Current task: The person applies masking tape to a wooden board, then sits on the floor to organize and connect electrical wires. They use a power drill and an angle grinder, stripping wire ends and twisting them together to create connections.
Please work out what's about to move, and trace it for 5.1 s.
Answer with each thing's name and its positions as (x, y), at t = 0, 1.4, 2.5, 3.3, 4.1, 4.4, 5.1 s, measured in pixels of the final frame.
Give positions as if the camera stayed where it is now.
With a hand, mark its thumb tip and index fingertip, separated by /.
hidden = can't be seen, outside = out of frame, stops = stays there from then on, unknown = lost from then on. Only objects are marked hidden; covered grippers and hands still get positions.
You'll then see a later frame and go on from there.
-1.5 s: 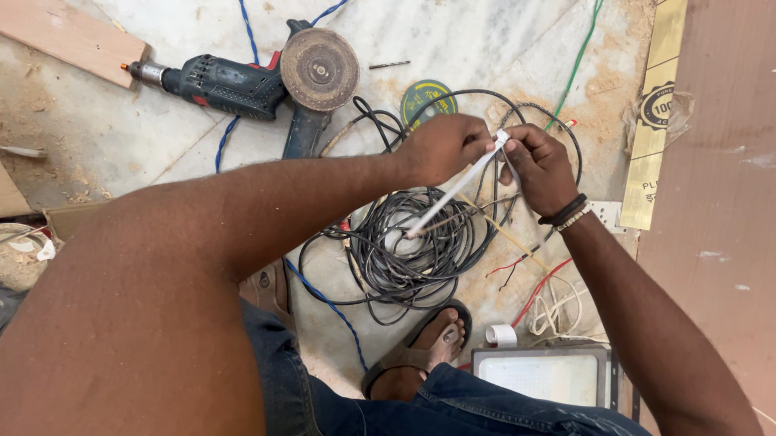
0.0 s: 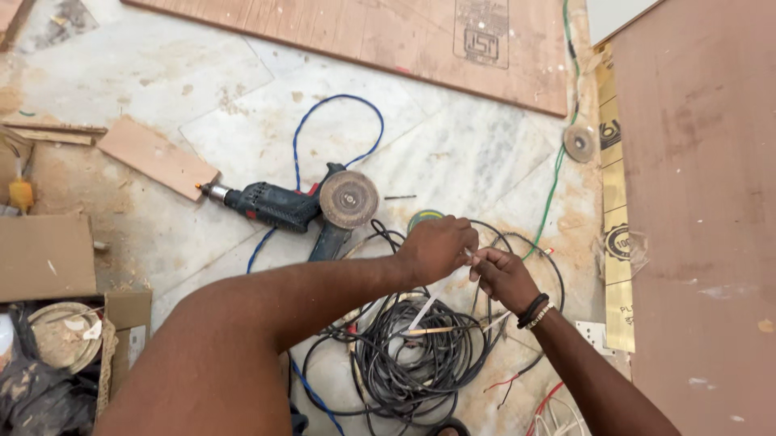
thin white and gold LED strip: (461, 269) (488, 247) (474, 253) (494, 254) (491, 255) (507, 257) (505, 262)
left hand: (469, 262)/(468, 252) (481, 242)/(478, 252) (475, 248)/(469, 247) (489, 261)/(483, 256) (488, 264)/(475, 263) (500, 260)/(494, 278) (483, 280)/(475, 282)
right hand: (477, 259)/(474, 267) (497, 258)/(493, 258) (489, 252)/(479, 263) (504, 257)/(501, 250) (495, 264)/(499, 259) (511, 259)/(511, 253) (513, 265)/(512, 260)

